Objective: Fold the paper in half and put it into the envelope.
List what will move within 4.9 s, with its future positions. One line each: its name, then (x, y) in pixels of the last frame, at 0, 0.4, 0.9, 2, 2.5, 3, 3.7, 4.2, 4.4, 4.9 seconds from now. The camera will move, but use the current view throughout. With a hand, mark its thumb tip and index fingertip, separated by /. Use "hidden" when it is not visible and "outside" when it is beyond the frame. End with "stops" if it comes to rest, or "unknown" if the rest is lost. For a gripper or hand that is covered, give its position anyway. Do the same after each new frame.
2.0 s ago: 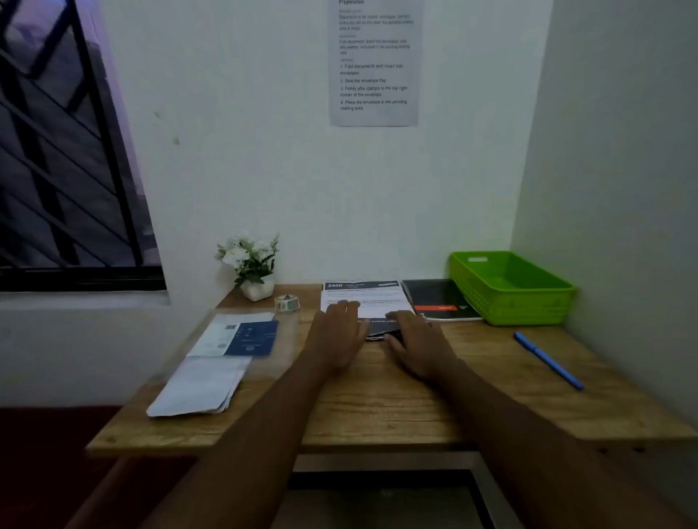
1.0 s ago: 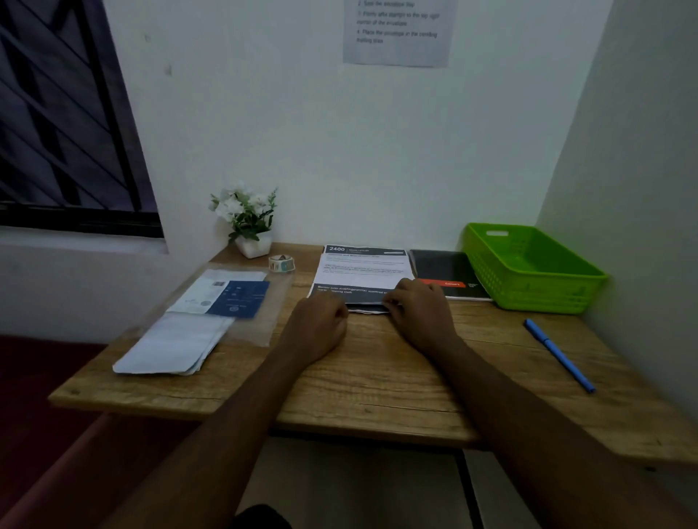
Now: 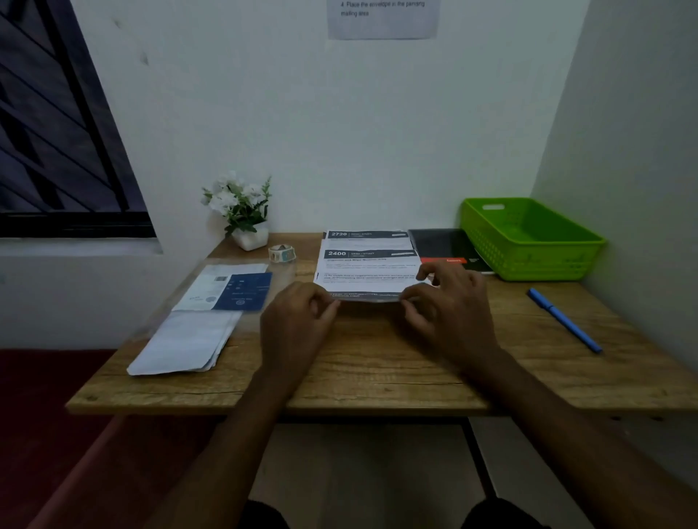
printed paper sheet headed 2400: (371, 274) (377, 319) (380, 320) (381, 322) (382, 326) (382, 332) (383, 335) (384, 333) (384, 332) (386, 345)
left hand: (334, 301)/(328, 294) (333, 380)/(329, 376) (340, 291)/(335, 288) (347, 296)/(329, 246) (335, 294)/(337, 274) (327, 291)/(340, 290) (346, 306)/(339, 285) (344, 310)/(336, 275) (343, 310)/(335, 276) (321, 320)/(338, 314)
right hand: (406, 302)/(408, 297) (423, 383)/(422, 377) (423, 281)/(419, 283) (409, 285)/(416, 248) (411, 282)/(411, 267) (409, 286)/(415, 292) (417, 307)/(412, 281) (417, 306)/(418, 275) (416, 308)/(415, 280) (449, 309)/(417, 315)

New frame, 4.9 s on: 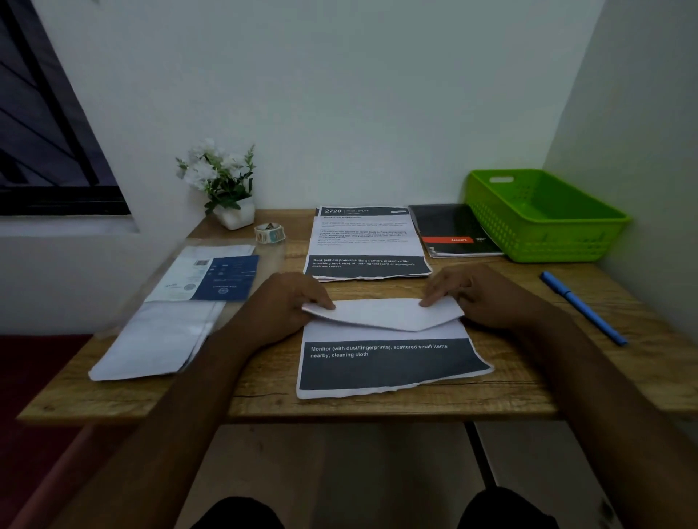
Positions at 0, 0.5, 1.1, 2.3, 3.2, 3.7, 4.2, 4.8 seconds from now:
printed paper sheet headed 2400: (387, 338) (381, 346) (389, 342) (390, 315) (388, 315) (388, 315) (378, 319) (378, 319)
left hand: (314, 310)/(333, 304) (361, 319)/(353, 295) (349, 329)/(334, 292) (355, 325)/(348, 297) (323, 316)/(341, 298) (328, 314)/(339, 291) (319, 312)/(331, 295) (164, 322)/(175, 314)
right hand: (457, 297)/(422, 304) (364, 326)/(355, 303) (441, 328)/(433, 288) (449, 308)/(420, 296) (457, 319)/(438, 292) (457, 317)/(439, 291) (423, 308)/(417, 273) (205, 358)/(188, 336)

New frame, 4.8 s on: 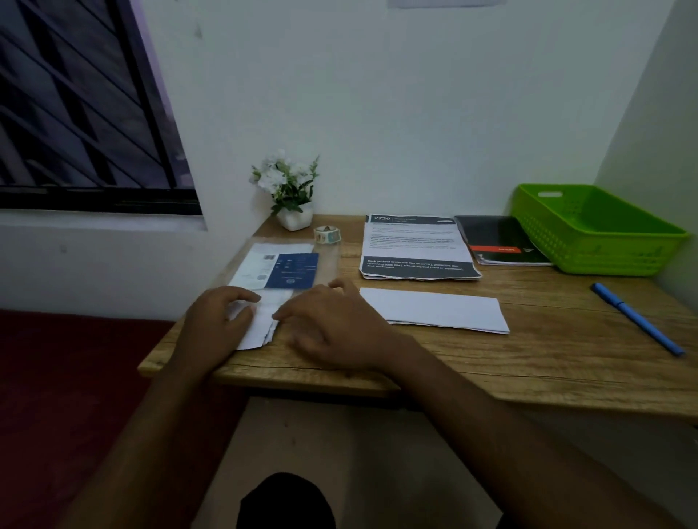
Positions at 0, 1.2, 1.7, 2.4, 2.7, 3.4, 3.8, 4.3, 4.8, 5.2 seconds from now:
white envelope: (264, 303) (236, 298) (225, 297) (238, 294) (306, 292) (385, 281) (385, 259) (386, 263) stops
left hand: (249, 302)/(257, 296) (216, 293)/(221, 290) (211, 291)/(218, 284) (198, 270)/(224, 269) (250, 287)/(254, 281) (351, 233)/(350, 240) (420, 285)/(400, 226) (415, 289)/(407, 227) (415, 293)/(407, 232) (409, 291)/(405, 235)
right hand: (288, 332)/(273, 313) (213, 337)/(224, 324) (214, 323)/(227, 308) (260, 287)/(257, 282) (341, 264)/(328, 270) (464, 279)/(455, 257) (456, 250)/(451, 236) (454, 260)/(445, 249) (453, 268)/(448, 250) (446, 275)/(444, 250)

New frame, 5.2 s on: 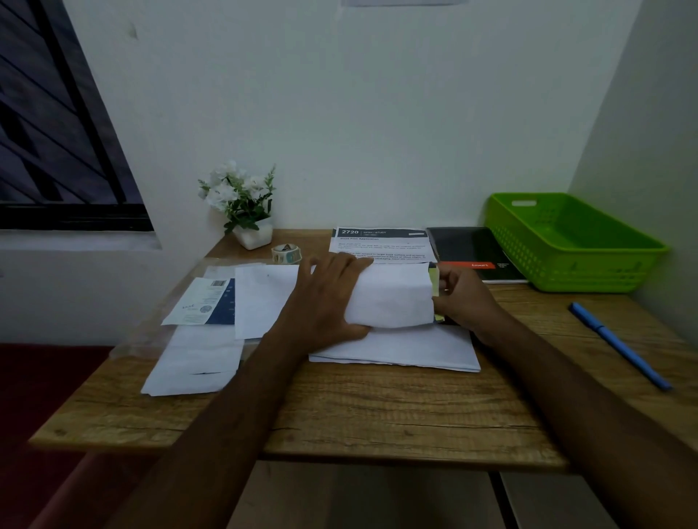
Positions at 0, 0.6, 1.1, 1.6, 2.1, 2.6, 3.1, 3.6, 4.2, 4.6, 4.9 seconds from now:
printed paper sheet headed 2400: (397, 348) (392, 343) (426, 298) (463, 237) (452, 233) (439, 254) (424, 273) (407, 271) (421, 281) hidden hidden
white envelope: (338, 299) (294, 281) (276, 278) (281, 278) (277, 274) (276, 274) (298, 283) (293, 281) (318, 290) (329, 291) (331, 290)
left hand: (369, 323)/(365, 258) (328, 296)/(320, 245) (316, 284)/(300, 243) (320, 288)/(306, 242) (320, 286)/(299, 240) (324, 285)/(301, 239) (340, 299)/(329, 245) (339, 297)/(321, 241) (357, 313)/(347, 251) (370, 320)/(363, 253) (368, 318)/(372, 259)
right hand: (412, 302)/(408, 275) (435, 345)/(427, 316) (470, 275)/(469, 267) (506, 236)/(509, 235) (500, 239)/(503, 231) (488, 249)/(495, 239) (468, 262)/(468, 250) (464, 264)/(460, 269) (427, 286)/(429, 279) (419, 288)/(418, 282) (441, 265)/(426, 268)

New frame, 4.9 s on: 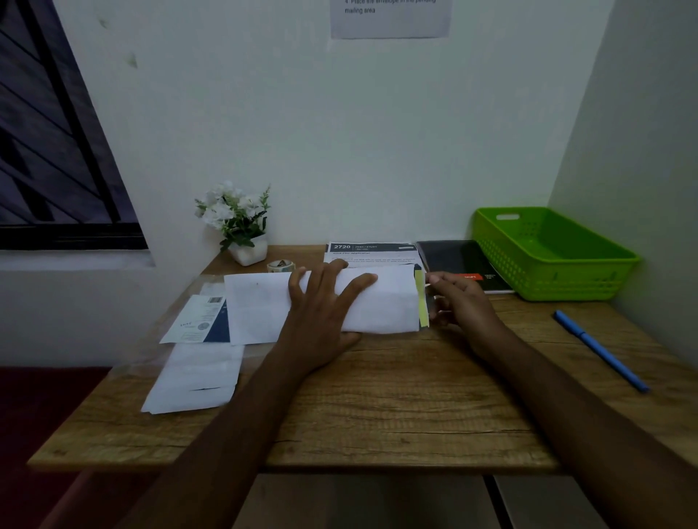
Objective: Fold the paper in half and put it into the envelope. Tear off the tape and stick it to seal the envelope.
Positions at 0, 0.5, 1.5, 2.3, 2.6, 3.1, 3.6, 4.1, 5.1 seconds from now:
white envelope: (326, 304) (326, 306) (331, 278) (379, 269) (391, 280) (399, 324) (396, 352) (385, 349) (385, 349)
left hand: (363, 331)/(365, 273) (363, 333)/(368, 274) (377, 323)/(366, 260) (339, 279)/(338, 279) (314, 271)/(321, 288) (317, 310)/(317, 305) (323, 327)/(326, 322) (324, 323)/(321, 319) (281, 276)/(280, 256)
right hand: (431, 277)/(417, 280) (419, 281)/(408, 287) (406, 308)/(399, 285) (383, 311)/(381, 264) (465, 262)/(467, 255) (460, 299)/(455, 286) (450, 335)/(450, 330) (447, 306)/(449, 316) (436, 284)/(437, 293)

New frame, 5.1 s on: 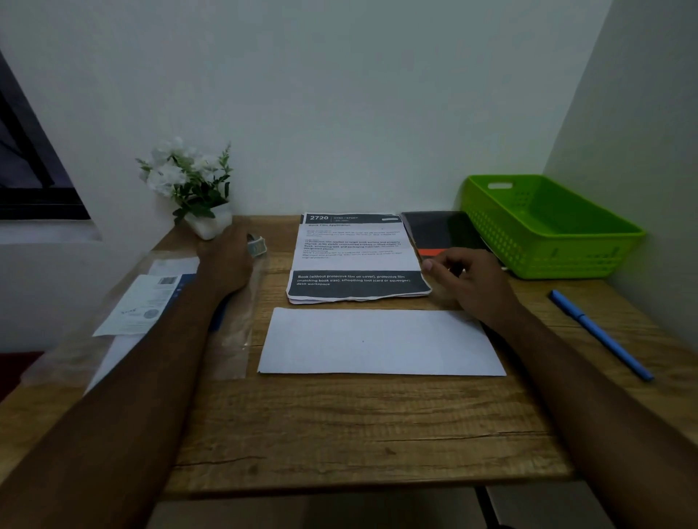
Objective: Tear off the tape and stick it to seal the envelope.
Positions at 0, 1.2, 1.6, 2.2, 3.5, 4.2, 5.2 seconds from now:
small roll of stamp-patterned tape: (255, 245) (327, 248) (317, 246) (244, 241) stops
small green stamp-like piece of tape: hidden (339, 252) (334, 248) (356, 226) (332, 243) (359, 257) (468, 323)
left hand: (249, 252)/(247, 228) (342, 269)/(332, 237) (335, 264)/(325, 236) (251, 259)/(244, 221) (317, 231)/(324, 226) (339, 251)/(341, 239) (454, 320)/(458, 309)
right hand: (426, 263)/(427, 273) (346, 241)/(346, 242) (349, 238)/(347, 239) (369, 222)/(362, 221) (339, 253)/(339, 255) (369, 249)/(366, 244) (470, 324)/(480, 309)

